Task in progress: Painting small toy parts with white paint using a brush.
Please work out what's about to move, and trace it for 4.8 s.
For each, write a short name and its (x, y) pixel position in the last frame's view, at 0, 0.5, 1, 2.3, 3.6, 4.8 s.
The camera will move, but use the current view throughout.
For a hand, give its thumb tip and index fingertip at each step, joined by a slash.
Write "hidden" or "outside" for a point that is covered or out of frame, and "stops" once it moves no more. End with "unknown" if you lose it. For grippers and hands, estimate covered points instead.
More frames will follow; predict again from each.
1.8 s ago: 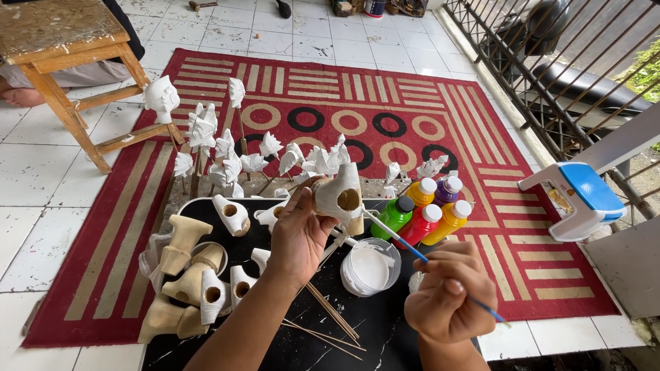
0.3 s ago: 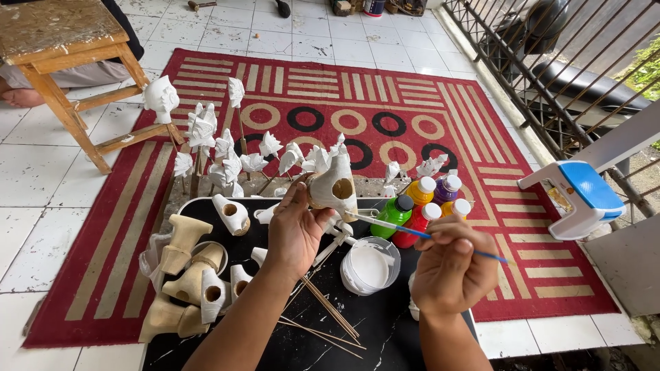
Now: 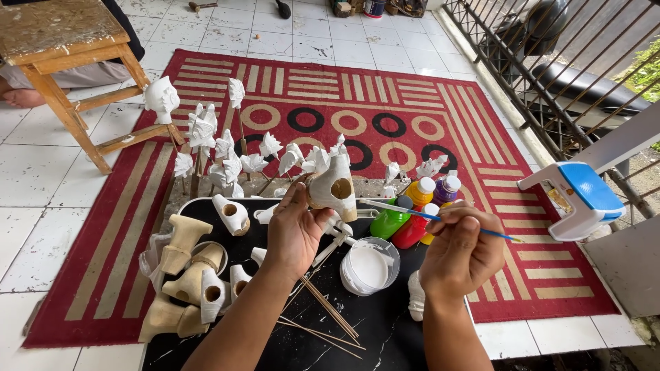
thin blue-handled paintbrush: (439, 220) (426, 234) (414, 226) (386, 233) (430, 215) (422, 228)
left hand: (299, 188)/(311, 183) (301, 190)/(314, 177) (288, 186)/(299, 176) (290, 189)/(302, 178) (293, 185)/(307, 177) (296, 189)/(312, 181)
right hand: (472, 220)/(455, 217) (463, 237)/(441, 231) (435, 214)/(418, 221) (388, 229)/(386, 239) (467, 213)/(442, 214) (454, 228)/(437, 224)

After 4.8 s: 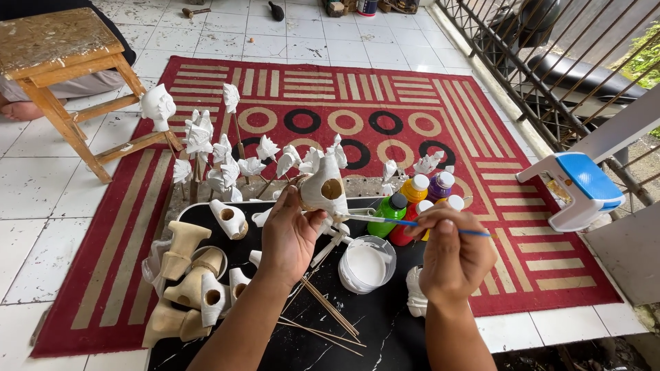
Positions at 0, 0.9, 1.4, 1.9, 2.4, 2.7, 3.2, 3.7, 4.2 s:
thin blue-handled paintbrush: (417, 225) (418, 249) (426, 245) (426, 251) (425, 241) (427, 244) (435, 218) (418, 211) (415, 210)
right hand: (447, 223)/(431, 220) (438, 249)/(422, 244) (446, 244)/(429, 243) (448, 254)/(433, 252) (446, 240)/(431, 242) (457, 246)/(436, 240) (475, 211)/(451, 218) (463, 197)/(439, 208) (458, 197)/(435, 208)

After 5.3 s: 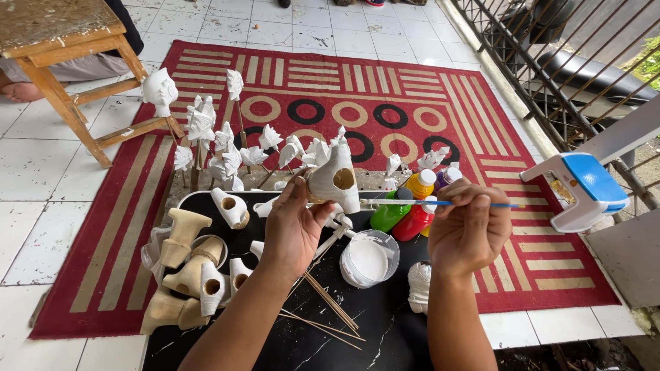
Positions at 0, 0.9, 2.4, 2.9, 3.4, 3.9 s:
thin blue-handled paintbrush: (441, 203) (441, 234) (428, 198) (428, 201) (431, 208) (402, 230)
right hand: (488, 197)/(460, 204) (479, 222)/(450, 224) (477, 185)/(455, 195) (480, 191)/(458, 198) (477, 197)/(452, 207) (408, 220)/(400, 233)

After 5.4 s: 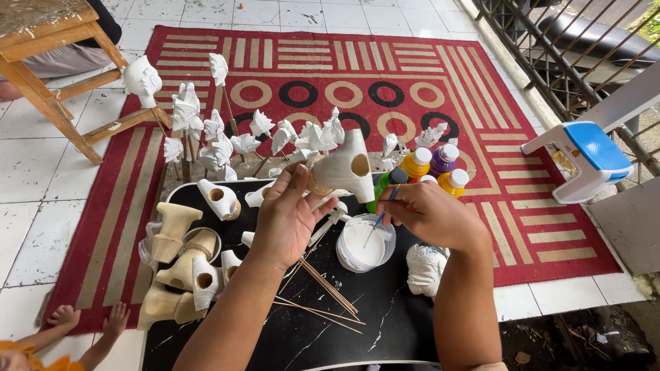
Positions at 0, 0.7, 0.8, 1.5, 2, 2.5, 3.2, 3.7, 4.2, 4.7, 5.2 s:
wooden toy torso, partly painted white: (341, 170) (344, 173) (349, 177) (355, 172) (350, 158) (347, 154) (341, 154) stops
thin blue-handled paintbrush: (384, 213) (381, 215) (381, 215) (380, 215) (376, 214) (374, 214) (452, 178) (428, 188) (427, 191) (420, 197) (414, 191)
left hand: (299, 171)/(307, 165) (308, 177)/(324, 170) (310, 178)/(329, 172) (345, 211)/(345, 175) (331, 190)/(339, 173) (327, 181)/(334, 174) (318, 177)/(325, 181) (323, 180)/(329, 186) (321, 179)/(326, 185) stops
right hand: (385, 205)/(384, 218) (382, 208)/(383, 222) (383, 209)/(383, 222) (383, 209)/(378, 220) (377, 210)/(375, 220) (376, 213)/(373, 223) (493, 165)/(466, 175) (457, 189)/(432, 190) (456, 191)/(428, 192) (438, 210)/(418, 203) (439, 197)/(414, 193)

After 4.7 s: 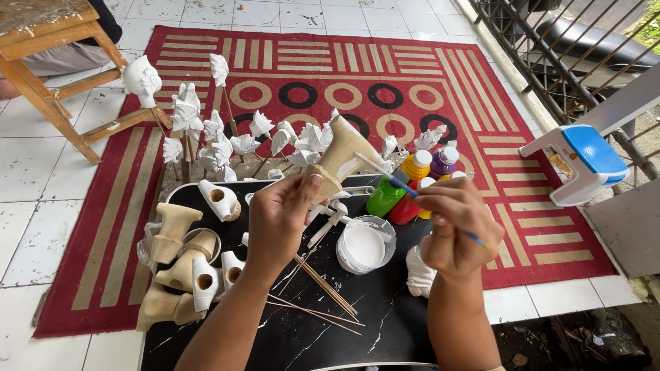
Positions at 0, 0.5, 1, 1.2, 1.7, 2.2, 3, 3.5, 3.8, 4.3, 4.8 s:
thin blue-handled paintbrush: (421, 198) (416, 192) (401, 216) (416, 206) (410, 205) (431, 186) (434, 180) (413, 195) (449, 194) (382, 211) (389, 202)
right hand: (439, 212)/(419, 204) (441, 198)/(415, 194) (417, 222)/(394, 218) (438, 210)/(408, 206) (425, 213)/(405, 207) (458, 195)/(430, 188) (461, 182)/(432, 181) (441, 198)/(413, 197) (474, 187)/(459, 192) (378, 215)/(382, 226) (391, 202)/(382, 210)

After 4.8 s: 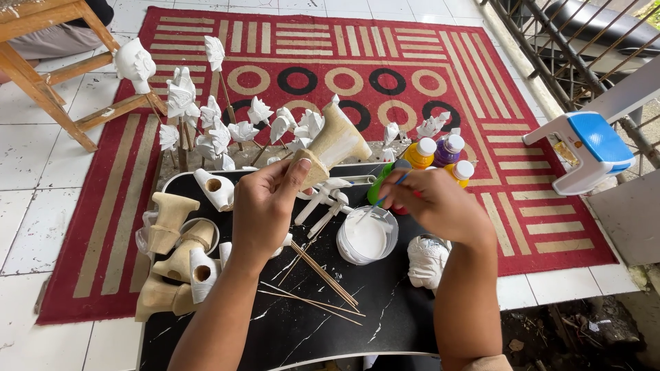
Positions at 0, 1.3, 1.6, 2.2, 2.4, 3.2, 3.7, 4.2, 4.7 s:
wooden toy torso, partly painted white: (330, 145) (341, 160) stops
thin blue-handled paintbrush: (390, 192) (407, 162) (409, 159) (448, 152) (438, 170) (412, 176) (415, 169) (441, 162) (437, 172)
left hand: (307, 164)/(312, 170) (319, 173)/(316, 178) stops
right hand: (391, 191)/(382, 199) (439, 154)/(424, 155) (442, 151)/(426, 151) (481, 150)/(457, 151) (452, 171)/(432, 170) (442, 175)/(414, 177) (443, 165)/(418, 169) (471, 163)/(443, 163) (472, 171)/(442, 173)

